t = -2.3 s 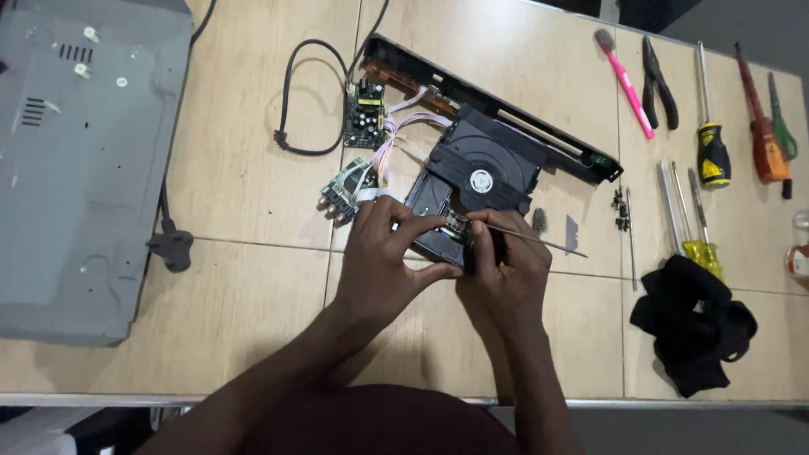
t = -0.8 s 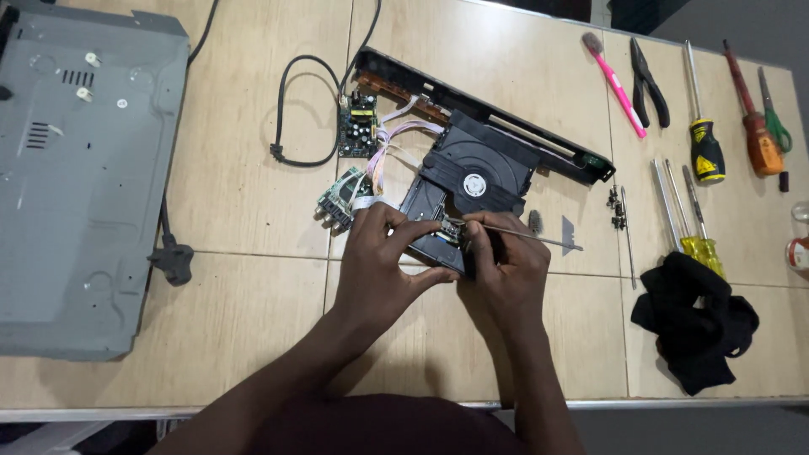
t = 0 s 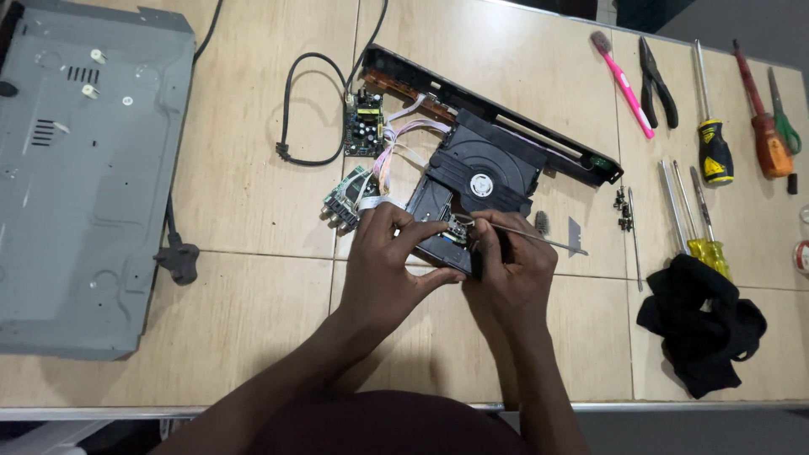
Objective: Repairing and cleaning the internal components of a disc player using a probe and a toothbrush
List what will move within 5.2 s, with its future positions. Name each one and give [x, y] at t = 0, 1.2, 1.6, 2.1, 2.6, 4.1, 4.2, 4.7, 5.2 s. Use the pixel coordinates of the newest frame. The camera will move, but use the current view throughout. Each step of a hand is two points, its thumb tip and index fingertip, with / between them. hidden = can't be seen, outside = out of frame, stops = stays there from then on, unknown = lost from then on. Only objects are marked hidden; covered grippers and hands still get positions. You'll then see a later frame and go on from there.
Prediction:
thin metal probe: [525, 235] [524, 187] [516, 181] [518, 180] [523, 181] [543, 222] [540, 219] [537, 209] [538, 209]
left hand: [461, 277]/[443, 227] [463, 275]/[442, 224] [463, 268]/[441, 221] [459, 266]/[439, 220] [462, 266]/[439, 220] [464, 269]/[442, 221] [464, 269]/[443, 221] [457, 262]/[448, 216] [450, 259]/[451, 213]
right hand: [485, 216]/[471, 212] [480, 194]/[471, 201] [477, 191]/[469, 199] [477, 191]/[469, 201] [484, 191]/[475, 200] [502, 217]/[488, 215] [496, 217]/[487, 214] [486, 206]/[482, 209] [484, 206]/[484, 210]

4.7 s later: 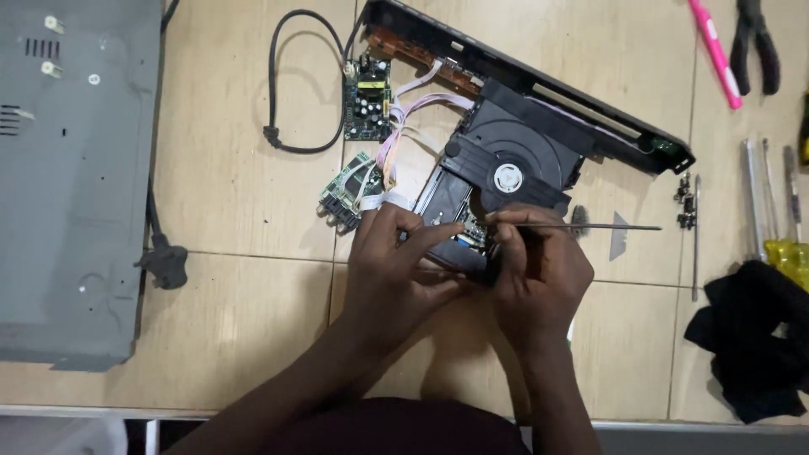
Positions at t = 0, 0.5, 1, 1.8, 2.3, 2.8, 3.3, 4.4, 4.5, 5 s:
thin metal probe: [571, 225] [573, 225] [566, 221] [562, 218] [556, 224] [559, 221] hidden [539, 232] [542, 233] [546, 227]
left hand: [469, 274]/[459, 225] [462, 270]/[462, 221] [469, 267]/[465, 221] [481, 277]/[463, 225] [478, 289]/[455, 233] [480, 294]/[457, 236] stops
right hand: [506, 216]/[501, 220] [503, 216]/[504, 220] [503, 216]/[498, 221] [498, 216]/[499, 223] [499, 227]/[493, 231] [499, 224]/[493, 232] [490, 227]/[499, 235] [490, 232]/[483, 232] [486, 232]/[483, 235] [490, 230]/[489, 231]

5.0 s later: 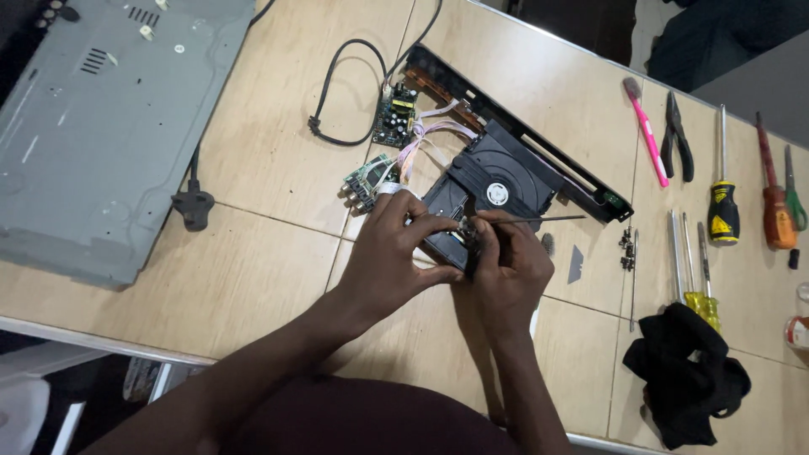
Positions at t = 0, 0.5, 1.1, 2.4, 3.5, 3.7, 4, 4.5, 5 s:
left hand: [464, 277]/[454, 224] [462, 275]/[456, 224] [463, 274]/[456, 222] [463, 273]/[456, 220] [463, 265]/[455, 213] [459, 264]/[456, 214] [456, 260]/[455, 214] [458, 259]/[458, 213] [466, 263]/[456, 213]

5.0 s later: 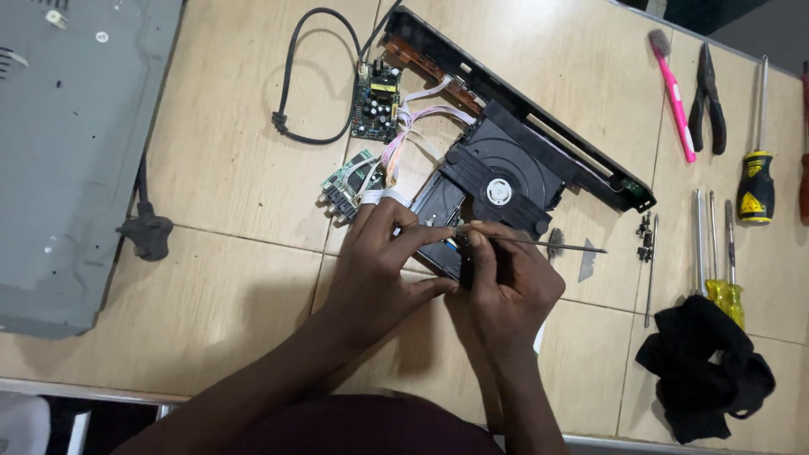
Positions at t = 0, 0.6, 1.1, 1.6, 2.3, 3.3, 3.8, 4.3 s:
thin metal probe: [536, 243] [537, 252] [530, 252] [670, 275] [615, 300] [599, 302] stops
green and white toothbrush: [542, 326] [542, 326] [542, 326] [542, 326] [542, 326] [540, 315] [526, 297] [463, 292]
right hand: [476, 230]/[475, 233] [482, 229]/[476, 228] [477, 228]/[474, 228] [580, 261]/[589, 251] [583, 327]/[588, 328] [534, 328]/[537, 341] [517, 323]/[531, 309] [458, 332]/[469, 272]

